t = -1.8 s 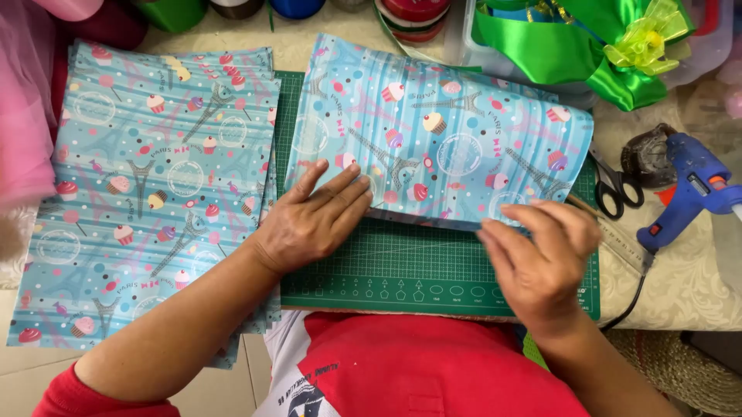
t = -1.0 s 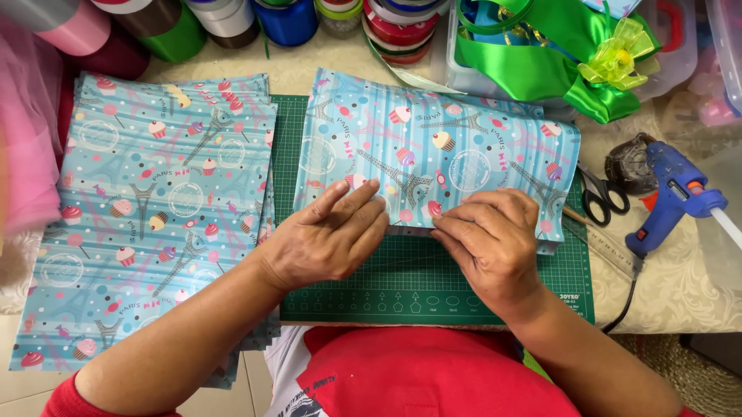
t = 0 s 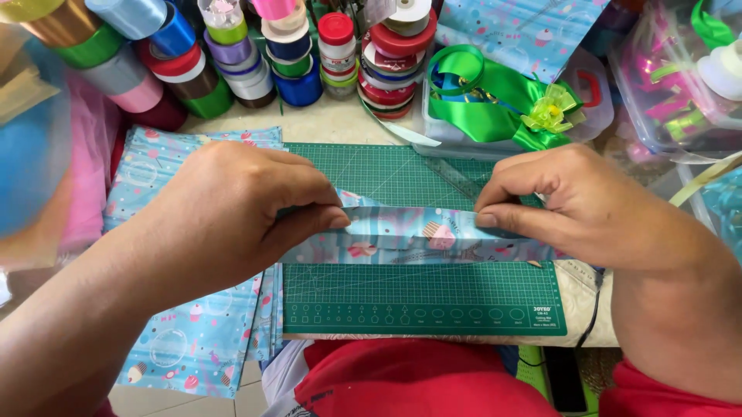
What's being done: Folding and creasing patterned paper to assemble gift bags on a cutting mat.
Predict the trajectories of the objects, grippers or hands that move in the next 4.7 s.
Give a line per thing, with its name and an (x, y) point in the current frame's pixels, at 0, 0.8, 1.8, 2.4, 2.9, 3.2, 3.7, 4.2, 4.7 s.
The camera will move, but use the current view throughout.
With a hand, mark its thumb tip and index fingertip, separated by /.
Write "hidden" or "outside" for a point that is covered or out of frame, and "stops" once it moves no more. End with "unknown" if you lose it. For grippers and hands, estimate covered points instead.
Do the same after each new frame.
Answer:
blue cupcake-patterned paper gift bag: (406, 232) (408, 232) (375, 251) (367, 258) (357, 256) (369, 255) (371, 254) (361, 257) (366, 258)
left hand: (338, 220)/(325, 221) (297, 208)/(285, 206) (396, 202)/(382, 207) (399, 198)/(396, 196) (397, 203)/(396, 206) (389, 216)/(392, 209) (408, 215)/(406, 213) (423, 215)/(416, 213) (440, 227)/(433, 223)
right hand: (491, 222)/(486, 227) (533, 211)/(513, 215) (518, 204)/(522, 202) (403, 221)/(397, 214) (404, 235)/(389, 225) (434, 237)/(417, 231) (430, 240)/(418, 238) (426, 244)/(412, 242) (460, 237)/(449, 239)

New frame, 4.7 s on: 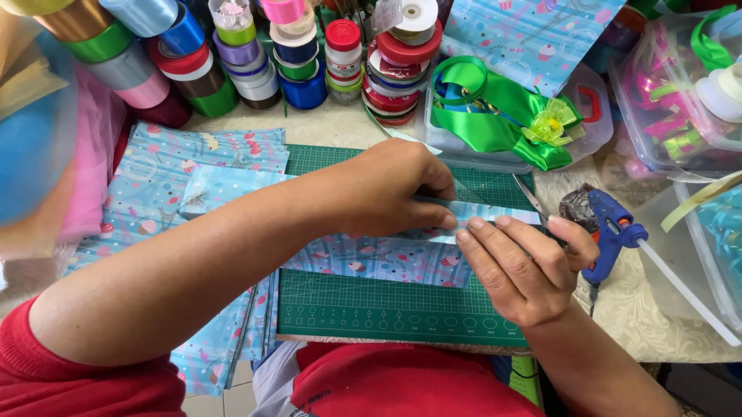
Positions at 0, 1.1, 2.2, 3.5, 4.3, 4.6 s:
blue cupcake-patterned paper gift bag: (371, 249) (381, 255) (409, 279) (403, 268) (409, 262) (412, 266)
left hand: (445, 222)/(438, 219) (437, 223)/(429, 218) (462, 239)/(463, 233) (352, 267)/(341, 248) (344, 246)/(327, 238) (340, 237)/(377, 184)
right hand: (464, 231)/(453, 233) (490, 222)/(489, 228) (492, 254)/(512, 244) (552, 251)/(571, 251) (565, 255)/(590, 254) (566, 254)/(598, 257)

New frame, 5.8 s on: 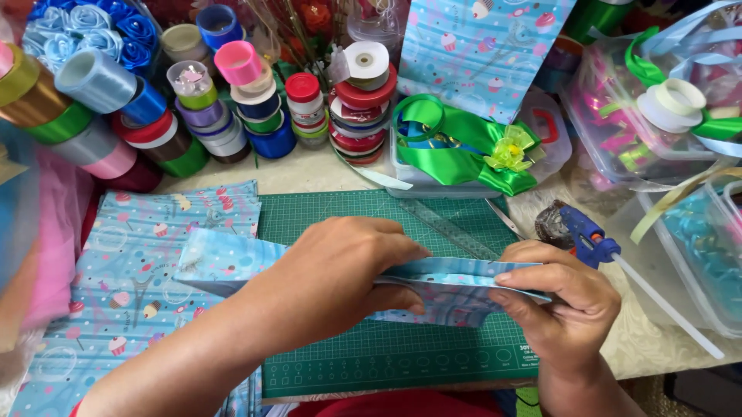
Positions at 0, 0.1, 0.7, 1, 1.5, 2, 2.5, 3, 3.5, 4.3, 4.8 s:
blue cupcake-patterned paper gift bag: (423, 287) (426, 285) (436, 290) (451, 298) (345, 261) (334, 261) (331, 264) (337, 270) (414, 250) (467, 240) (467, 240)
left hand: (410, 310)/(420, 271) (416, 299)/(415, 272) (420, 294)/(423, 275) (426, 313)/(432, 275) (425, 319)/(439, 297) (427, 317)/(430, 302) (432, 312)/(432, 296) (454, 297)/(452, 294) (374, 254)/(374, 235) (333, 306)/(312, 274) (347, 298)/(325, 251)
right hand: (485, 297)/(502, 284) (488, 298)/(504, 287) (484, 301)/(502, 288) (495, 323)/(510, 313) (469, 326)/(478, 309) (471, 324)/(489, 309) (473, 324)/(480, 283) (483, 306)/(486, 295) (552, 267)/(553, 248) (376, 284)/(370, 265) (362, 278)/(354, 268)

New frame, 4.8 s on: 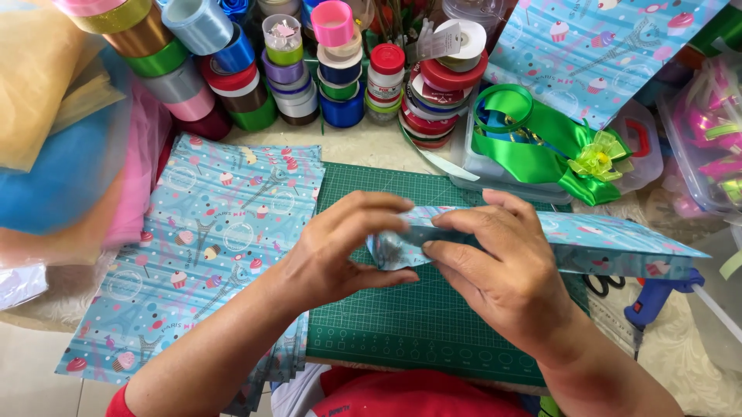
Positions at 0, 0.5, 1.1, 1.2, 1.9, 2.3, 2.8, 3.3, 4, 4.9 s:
blue cupcake-patterned paper gift bag: (562, 241) (566, 241) (448, 262) (449, 291) (383, 183) (371, 168) (364, 166) (349, 166) (339, 150) (386, 173)
left hand: (412, 277)/(404, 226) (424, 245)/(396, 167) (402, 240)/(420, 204) (416, 282)/(425, 245) (406, 278)/(385, 251) (419, 262)/(412, 248) (425, 298)/(400, 261) (424, 297)/(384, 267) (424, 260)/(409, 249) (500, 195)/(494, 184)
right hand: (433, 260)/(430, 248) (425, 253)/(412, 224) (458, 253)/(446, 227) (463, 276)/(447, 258) (414, 218)/(400, 212) (460, 238)/(449, 220) (431, 267)/(434, 241) (420, 279)/(427, 247) (423, 285)/(430, 269) (509, 230)/(542, 195)

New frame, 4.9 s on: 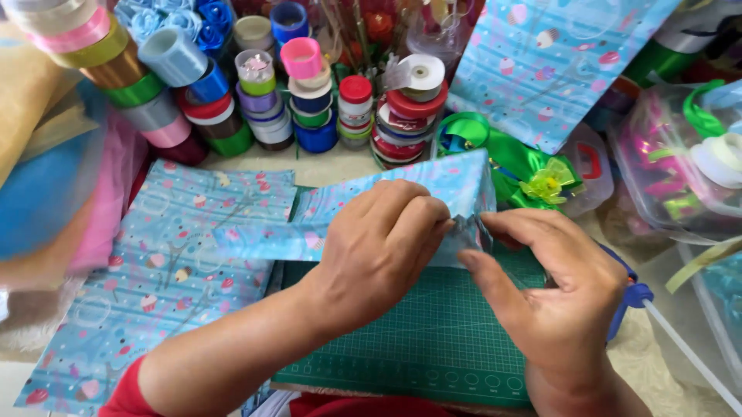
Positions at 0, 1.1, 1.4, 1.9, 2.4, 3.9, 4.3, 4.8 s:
blue cupcake-patterned paper gift bag: (348, 203) (408, 153) (413, 159) (416, 163) (423, 160) (418, 261) (411, 280) (449, 279)
left hand: (451, 222)/(444, 212) (476, 201)/(467, 196) (472, 196)/(474, 161) (469, 200)/(480, 175) (463, 198)/(473, 174) (351, 295)/(322, 221) (335, 285)/(328, 244) (310, 297)/(319, 250)
right hand: (463, 254)/(489, 221) (485, 188)/(496, 174) (489, 182)/(499, 175) (485, 189)/(497, 181) (494, 201)/(506, 197) (432, 263)/(374, 194) (389, 269)/(341, 214) (607, 276)/(633, 236)

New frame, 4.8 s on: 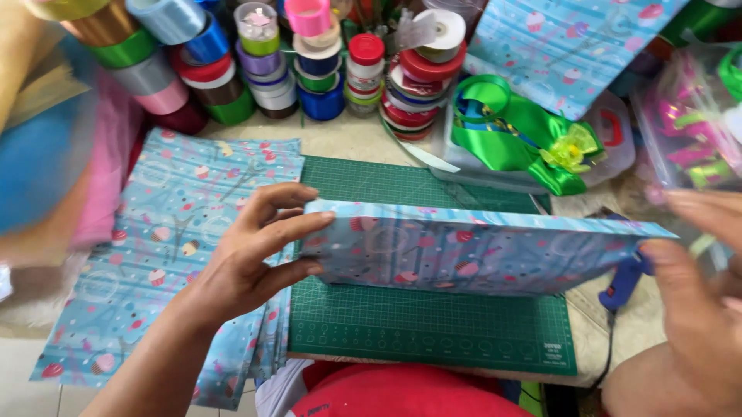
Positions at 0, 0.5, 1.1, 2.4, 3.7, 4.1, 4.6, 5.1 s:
blue cupcake-patterned paper gift bag: (470, 249) (444, 250) (449, 256) (452, 261) (465, 283) (474, 285) (478, 284) (493, 320)
left hand: (321, 267)/(331, 218) (311, 272)/(318, 220) (296, 284)/(306, 229) (294, 291)/(310, 232) (304, 298)/(324, 250) (338, 299)/(365, 253) (320, 285)/(364, 245) (398, 324)/(464, 278)
right hand: (641, 246)/(677, 202) (581, 264)/(595, 253) (657, 270)/(663, 239) (628, 289)/(631, 248) (631, 276)/(621, 267) (640, 286)/(627, 270) (666, 306)/(632, 297) (689, 323)/(671, 304)

